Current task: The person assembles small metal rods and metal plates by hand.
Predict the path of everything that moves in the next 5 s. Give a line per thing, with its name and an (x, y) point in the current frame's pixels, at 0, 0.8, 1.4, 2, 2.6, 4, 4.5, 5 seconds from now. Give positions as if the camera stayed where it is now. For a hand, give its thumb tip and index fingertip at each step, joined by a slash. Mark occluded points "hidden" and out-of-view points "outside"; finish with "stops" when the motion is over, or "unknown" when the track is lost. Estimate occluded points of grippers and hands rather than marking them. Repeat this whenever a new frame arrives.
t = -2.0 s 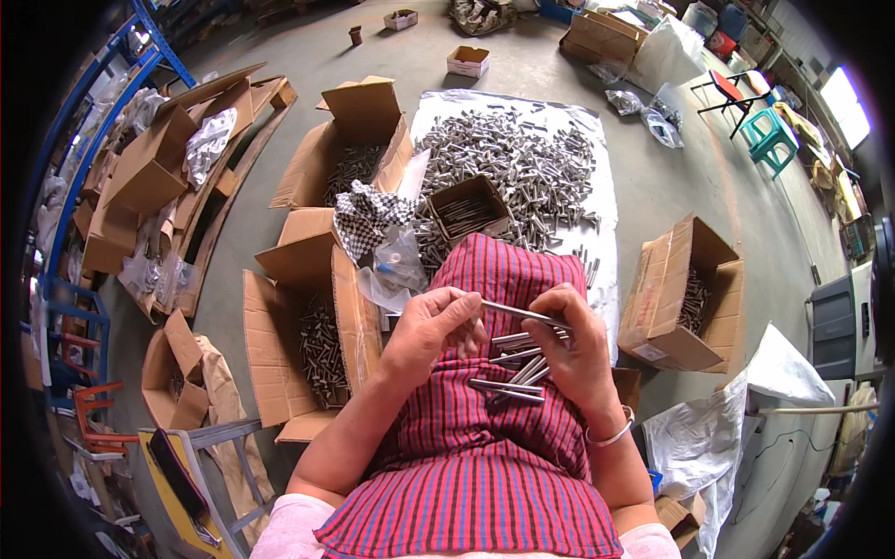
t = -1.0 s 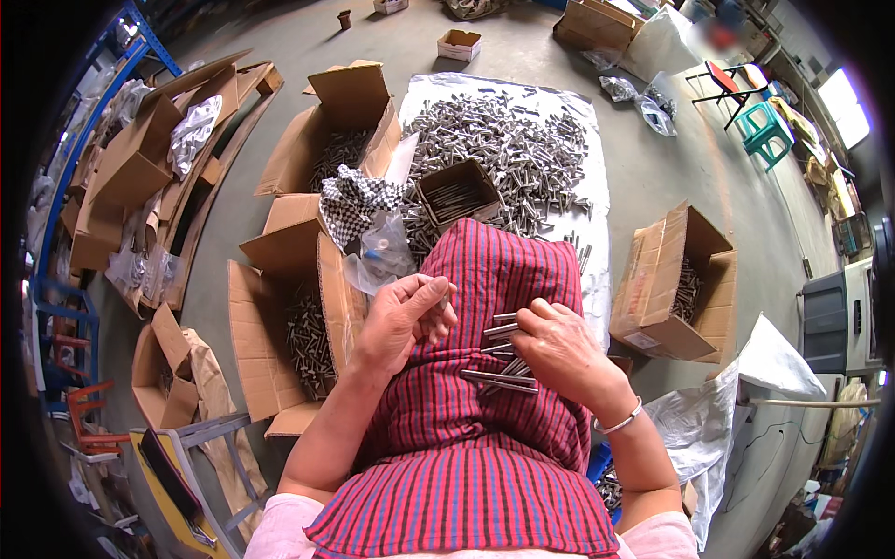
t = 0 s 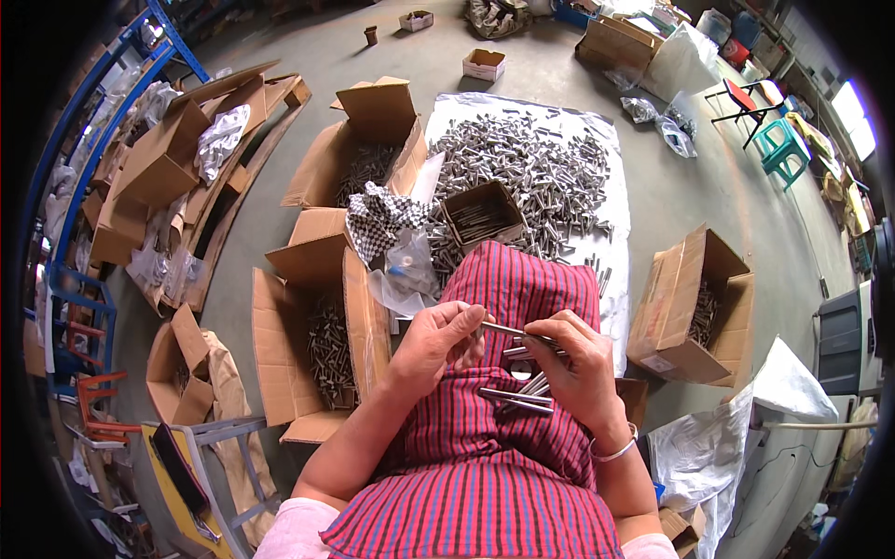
round metal ring gauge: (478, 320) (476, 317) (481, 325) (485, 323) (487, 321) (483, 339) (477, 333) (481, 327)
thin steel rod: (517, 333) (523, 328) (525, 337) (527, 343) (558, 327) hidden hidden hidden
thin steel rod: (516, 395) (516, 395) (516, 395) (516, 395) (516, 395) (536, 345) (524, 355) (522, 350)
left hand: (473, 306)/(486, 322) (477, 335)/(479, 300) (482, 340)/(488, 303) (482, 324)/(494, 310) (476, 316)/(488, 319) (473, 316)/(499, 333) (470, 326)/(490, 327) (476, 337)/(486, 325)
right hand: (532, 342)/(535, 330) (533, 336)/(535, 328) (540, 333)/(542, 359) (538, 343)/(542, 366) (568, 334)/(563, 323) (549, 362)/(557, 355) (533, 368)/(540, 363) (543, 345)/(543, 379)

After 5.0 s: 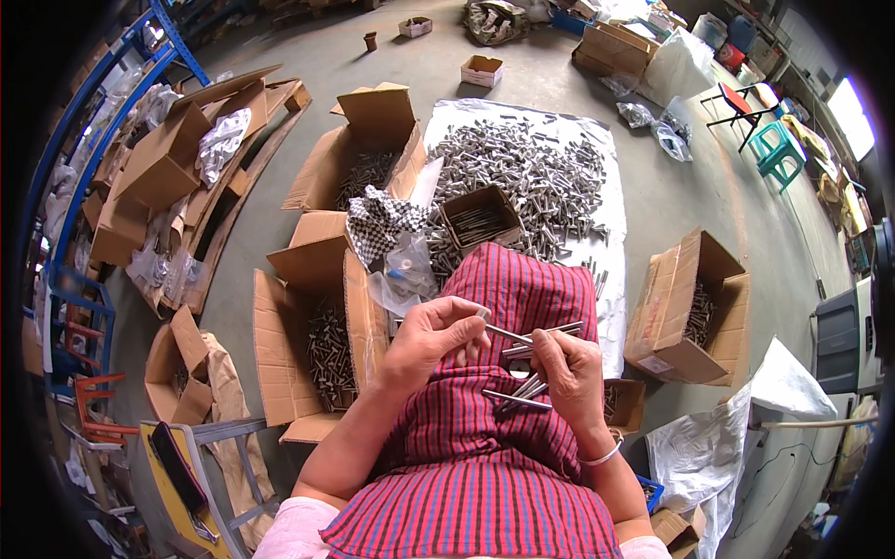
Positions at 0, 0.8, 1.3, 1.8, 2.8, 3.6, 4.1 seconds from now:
thin steel rod: (520, 338) (606, 306) (551, 335) (530, 333) stops
thin steel rod: (517, 400) (517, 400) (517, 400) (518, 398) (524, 338) stops
left hand: (476, 325)/(485, 314) (475, 307)/(486, 315) (465, 309)/(474, 315) (471, 308)/(480, 316) (475, 316)/(487, 319) (482, 325)/(489, 313) (475, 320)/(484, 313)
right hand: (540, 331)/(541, 365) (600, 310)/(606, 302) (552, 360)/(553, 352) (535, 409)/(542, 400) (536, 347)/(545, 343) (541, 327)/(542, 366) (537, 341)/(543, 346)

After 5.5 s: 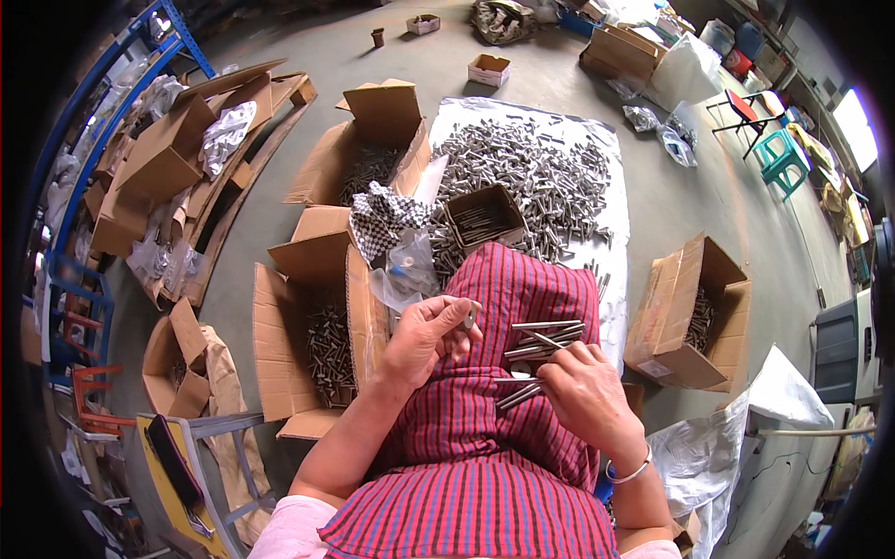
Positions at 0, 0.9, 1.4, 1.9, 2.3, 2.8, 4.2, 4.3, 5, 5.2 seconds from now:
round metal ring gauge: (468, 317) (472, 328) (477, 326) (480, 329) (482, 323) (483, 319) (499, 340) (499, 340) (496, 331) (492, 332)
thin steel rod: (526, 380) (517, 339) (521, 337) (522, 338) (525, 338) (599, 308) hidden hidden hidden hidden
thin steel rod: hidden (523, 393) (523, 393) (523, 393) (523, 393) (523, 393) (549, 353) (549, 353) (538, 345) (535, 342)
left hand: (459, 299)/(474, 308) (463, 313)/(481, 323) (476, 331)/(485, 309) (470, 323)/(487, 333) (480, 327)/(491, 321) (470, 305)/(484, 317) (486, 327)/(501, 337) (487, 328)/(502, 336) (491, 333)/(505, 317) (488, 324)/(504, 314)
right hand: (550, 386)/(550, 379) (531, 347)/(537, 337) (536, 335)/(544, 351) (540, 332)/(550, 352) (543, 332)/(550, 352) (579, 314)/(587, 305) (563, 367)/(570, 354) (561, 366)/(568, 353) (561, 338)/(554, 372) (562, 330)/(552, 371)

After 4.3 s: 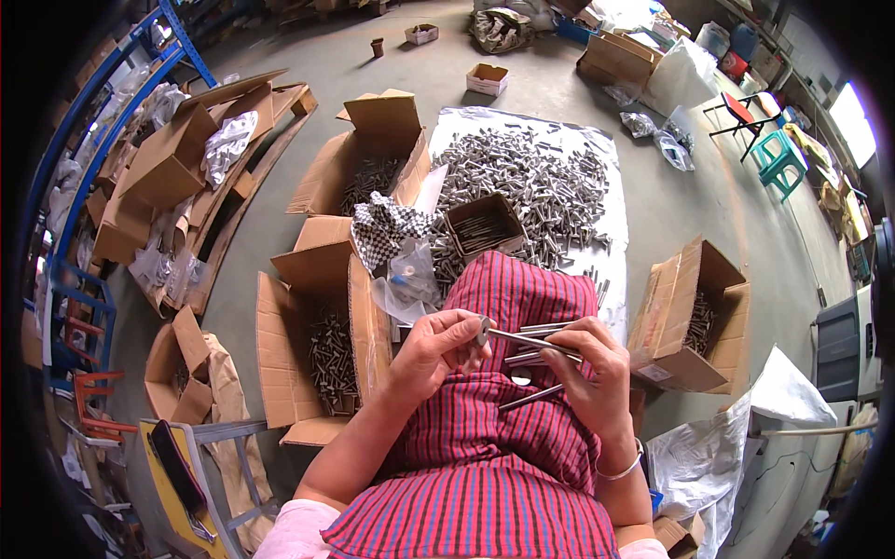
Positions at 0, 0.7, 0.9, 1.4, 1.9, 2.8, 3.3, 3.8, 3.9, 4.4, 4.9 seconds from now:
round metal ring gauge: (484, 330) (482, 322) (478, 324) (478, 320) (477, 316) (460, 314) (461, 315) (471, 326) (470, 325) (476, 318) (475, 316)
thin steel rod: (534, 341) (523, 333) (520, 330) (517, 329) (513, 329) (532, 307) hidden hidden hidden hidden hidden
thin steel rod: (533, 397) (533, 397) (533, 397) (533, 397) (533, 397) (533, 397) (520, 363) (520, 327) (517, 323) (515, 317) (520, 322)
left hand: (470, 317)/(487, 326) (474, 322)/(488, 306) (470, 313)/(487, 303) (469, 310)/(482, 299) (469, 323)/(478, 303) (462, 294)/(474, 297) (449, 292)/(470, 307) (461, 299)/(482, 318) (461, 298)/(481, 314) (476, 305)/(488, 291) (477, 313)/(485, 302)
right hand: (548, 354)/(554, 341) (546, 325)/(541, 360) (546, 317)/(538, 359) (543, 315)/(540, 360) (535, 320)/(533, 356) (550, 315)/(549, 308) (546, 368)/(547, 361) (530, 340)/(539, 326) (527, 337)/(537, 324) (540, 314)/(543, 344) (538, 320)/(541, 346)

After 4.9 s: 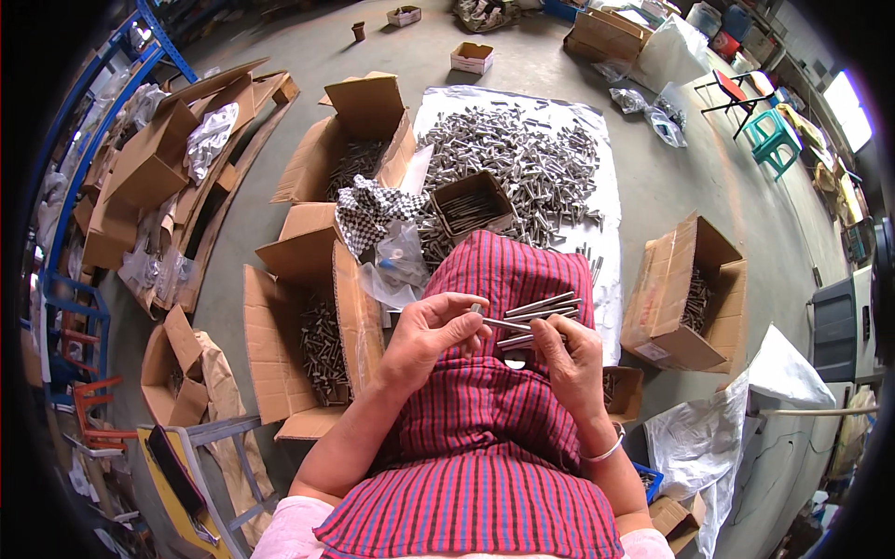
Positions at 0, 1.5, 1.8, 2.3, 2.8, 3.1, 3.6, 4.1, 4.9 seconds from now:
round metal ring gauge: (474, 313) (477, 339) (479, 409) (497, 422) stops
round metal ring gauge: (515, 361) hidden hidden (553, 366) (544, 324) (484, 304) (461, 296) (473, 304) (465, 311)
thin steel rod: hidden hidden hidden hidden hidden hidden (503, 291) (519, 308) (510, 319)
left hand: (474, 315)/(482, 303) (489, 354)/(496, 343) (504, 436)/(508, 413) (539, 378)/(539, 361) (557, 315)/(562, 301) (481, 295)/(494, 280) (430, 275)/(458, 286) (454, 290)/(474, 295) (461, 321)/(472, 294)
right hand: (538, 322)/(541, 349) (527, 383)/(528, 377) (535, 397)/(528, 382) (571, 377)/(574, 362) (585, 328)/(592, 313) (542, 322)/(540, 312) (522, 298)/(527, 286) (535, 317)/(542, 307) (538, 307)/(536, 339)

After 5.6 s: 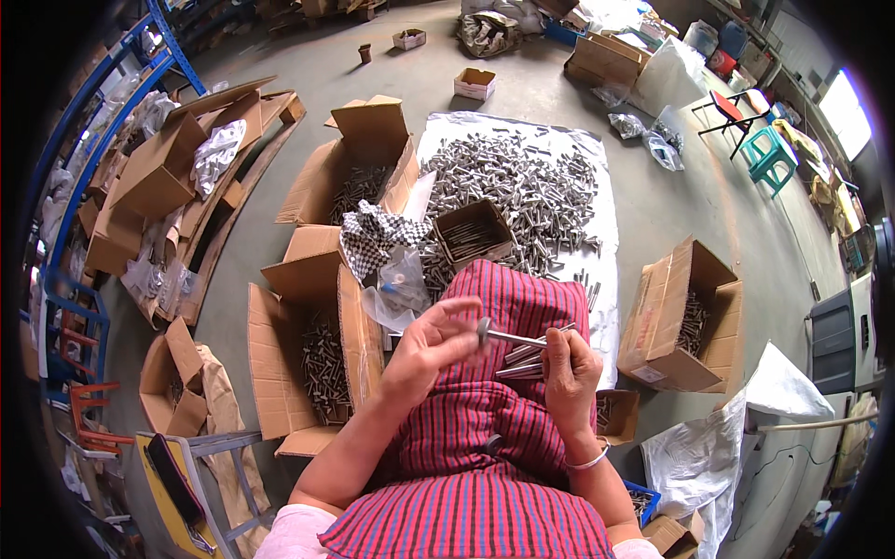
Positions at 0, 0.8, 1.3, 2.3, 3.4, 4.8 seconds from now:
round metal ring gauge: (484, 333) (508, 331) (529, 455) (476, 222) (527, 199) (547, 201)
thin steel rod: (526, 340) (540, 332) (603, 439) (536, 224) (562, 207) (574, 208)
left hand: (467, 326)/(472, 293) (492, 361)/(505, 327) (499, 445)/(542, 391) (471, 212)/(502, 222) (531, 202)/(529, 183) (541, 204)/(540, 186)
right hand: (554, 330)/(551, 360) (561, 342)/(565, 364) (674, 398)/(648, 431) (573, 206)/(581, 234) (583, 195)/(590, 238) (583, 200)/(595, 229)

